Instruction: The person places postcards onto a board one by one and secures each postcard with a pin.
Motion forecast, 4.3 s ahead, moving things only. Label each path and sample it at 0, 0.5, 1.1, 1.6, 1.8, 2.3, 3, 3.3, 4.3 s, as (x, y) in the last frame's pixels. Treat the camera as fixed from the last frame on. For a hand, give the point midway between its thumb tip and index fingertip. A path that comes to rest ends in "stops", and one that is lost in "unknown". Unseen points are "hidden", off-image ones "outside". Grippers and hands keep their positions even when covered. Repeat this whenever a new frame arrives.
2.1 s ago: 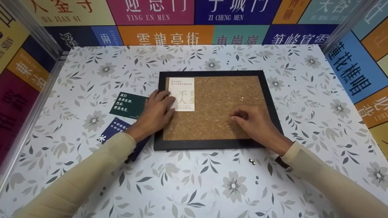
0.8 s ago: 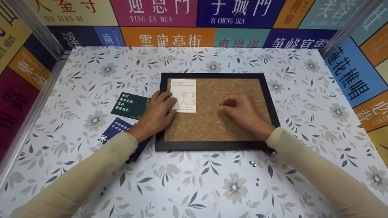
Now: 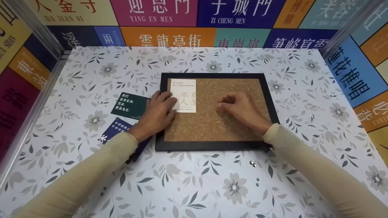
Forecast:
metal thumbtack: (217, 103) (215, 101) (212, 100) (207, 97) (205, 96) (204, 92) (204, 89) (204, 87) (200, 83)
right hand: (223, 102) (222, 100) (217, 99) (212, 95) (210, 94) (210, 90) (208, 87) (208, 86) (204, 82)

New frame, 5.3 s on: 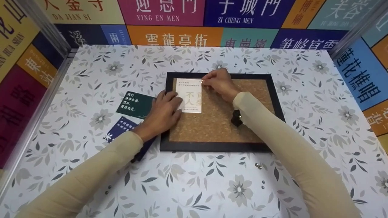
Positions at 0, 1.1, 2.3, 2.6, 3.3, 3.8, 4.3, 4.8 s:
left hand: (186, 102) (186, 103) (186, 103) (186, 103) (186, 103) (186, 103) (186, 103) (177, 101)

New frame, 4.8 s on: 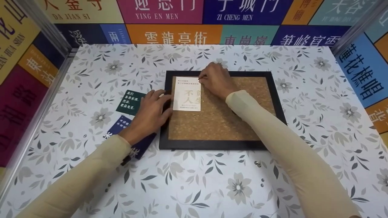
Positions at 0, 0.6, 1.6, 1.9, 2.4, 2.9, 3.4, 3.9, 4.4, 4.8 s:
left hand: (176, 100) (161, 98) (144, 100) (141, 101) (138, 101) (137, 102) (135, 103) (133, 109) (132, 108) (124, 105)

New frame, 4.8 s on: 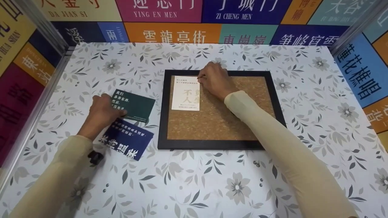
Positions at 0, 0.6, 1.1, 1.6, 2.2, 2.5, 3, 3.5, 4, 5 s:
dark green postcard: (131, 106) (131, 110) (129, 111) (131, 109) (139, 104) (151, 106) (163, 112) (177, 116) (189, 116) (204, 122)
left hand: (122, 104) (113, 104) (112, 104) (114, 104) (121, 103) (133, 107) (145, 112) (158, 116) (171, 116) (188, 121)

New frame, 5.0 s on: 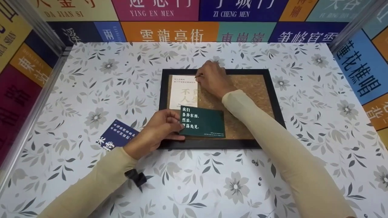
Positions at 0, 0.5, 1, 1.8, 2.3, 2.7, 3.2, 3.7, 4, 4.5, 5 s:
dark green postcard: (202, 122) (203, 124) (206, 124) (208, 125) stops
left hand: (186, 121) (186, 119) (190, 125) (190, 127) (193, 126) (194, 125) (196, 124) (197, 126) (197, 127) stops

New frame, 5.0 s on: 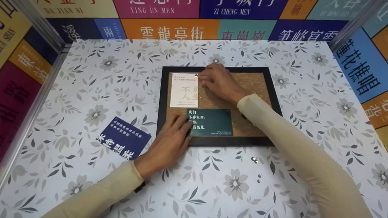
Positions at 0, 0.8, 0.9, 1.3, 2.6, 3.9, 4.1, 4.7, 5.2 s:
right hand: (204, 77) (233, 116) (238, 123) (252, 149) (259, 159) (260, 157) (260, 155) (261, 154) (256, 158)

